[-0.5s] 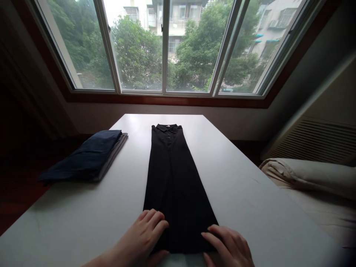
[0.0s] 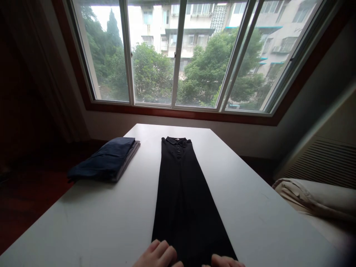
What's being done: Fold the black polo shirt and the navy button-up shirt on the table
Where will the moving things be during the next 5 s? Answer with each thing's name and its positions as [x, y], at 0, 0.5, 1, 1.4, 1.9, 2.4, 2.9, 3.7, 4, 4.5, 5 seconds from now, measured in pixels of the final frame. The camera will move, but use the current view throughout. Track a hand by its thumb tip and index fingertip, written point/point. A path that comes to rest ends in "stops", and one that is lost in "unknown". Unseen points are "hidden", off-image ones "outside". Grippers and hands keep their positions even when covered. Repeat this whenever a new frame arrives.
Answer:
black polo shirt: [185, 199] [182, 194] [181, 169] [180, 153] stops
left hand: [183, 266]/[180, 260] [169, 241]/[178, 240] [169, 153]/[175, 152] [169, 135]/[174, 135] [169, 136]/[172, 135] [164, 139]/[165, 137] [161, 139]/[162, 136] [161, 140]/[163, 139] stops

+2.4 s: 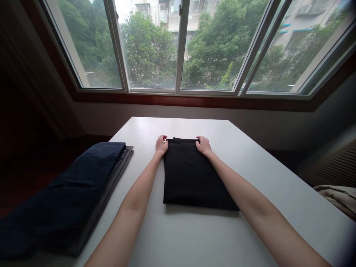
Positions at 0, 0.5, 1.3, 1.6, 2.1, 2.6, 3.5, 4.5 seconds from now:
left hand: [166, 142]/[167, 138] [162, 142]/[163, 137] [161, 145]/[165, 142] stops
right hand: [197, 142]/[196, 139] [217, 144]/[216, 139] [214, 150]/[211, 147] stops

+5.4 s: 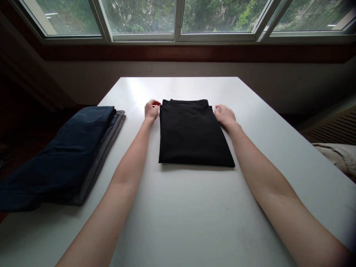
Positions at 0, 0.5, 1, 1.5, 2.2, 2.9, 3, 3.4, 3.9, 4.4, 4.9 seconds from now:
right hand: [216, 110]/[214, 108] [217, 110]/[213, 108] [216, 110]/[214, 108] [217, 110]/[214, 108] [217, 110]/[213, 108] [216, 110]/[213, 108] [216, 110]/[213, 108] [216, 110]/[214, 109] [217, 110]/[215, 108] [216, 122]/[214, 126] [223, 135]/[220, 142]

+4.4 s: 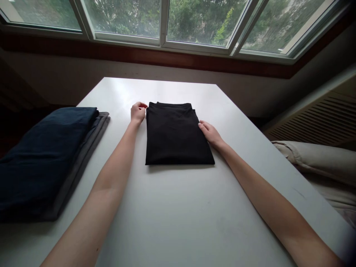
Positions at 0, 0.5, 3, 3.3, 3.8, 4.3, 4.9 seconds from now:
black polo shirt: [176, 135] [175, 136] hidden [314, 206] stops
left hand: [143, 110]/[147, 107] [144, 109]/[147, 108] [145, 112]/[149, 109] [147, 112]/[150, 110] [155, 117]/[152, 111] [157, 131]/[155, 124] [165, 158]/[165, 146]
right hand: [199, 124]/[197, 127] [204, 136]/[202, 142] unknown

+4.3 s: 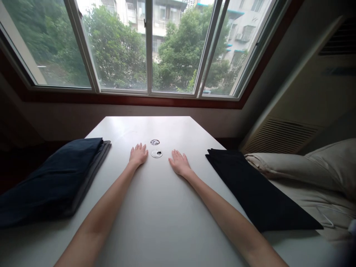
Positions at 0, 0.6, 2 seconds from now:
left hand: [147, 151]/[146, 146] [153, 168]/[153, 160] [162, 162]/[159, 156]
right hand: [170, 159]/[173, 151] [171, 172]/[173, 162] unknown

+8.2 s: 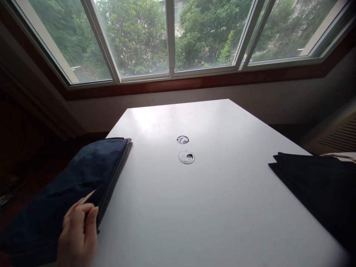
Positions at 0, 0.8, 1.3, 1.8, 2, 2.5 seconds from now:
navy button-up shirt: [72, 191] [135, 222] [192, 250] [209, 236] [211, 241] [218, 252]

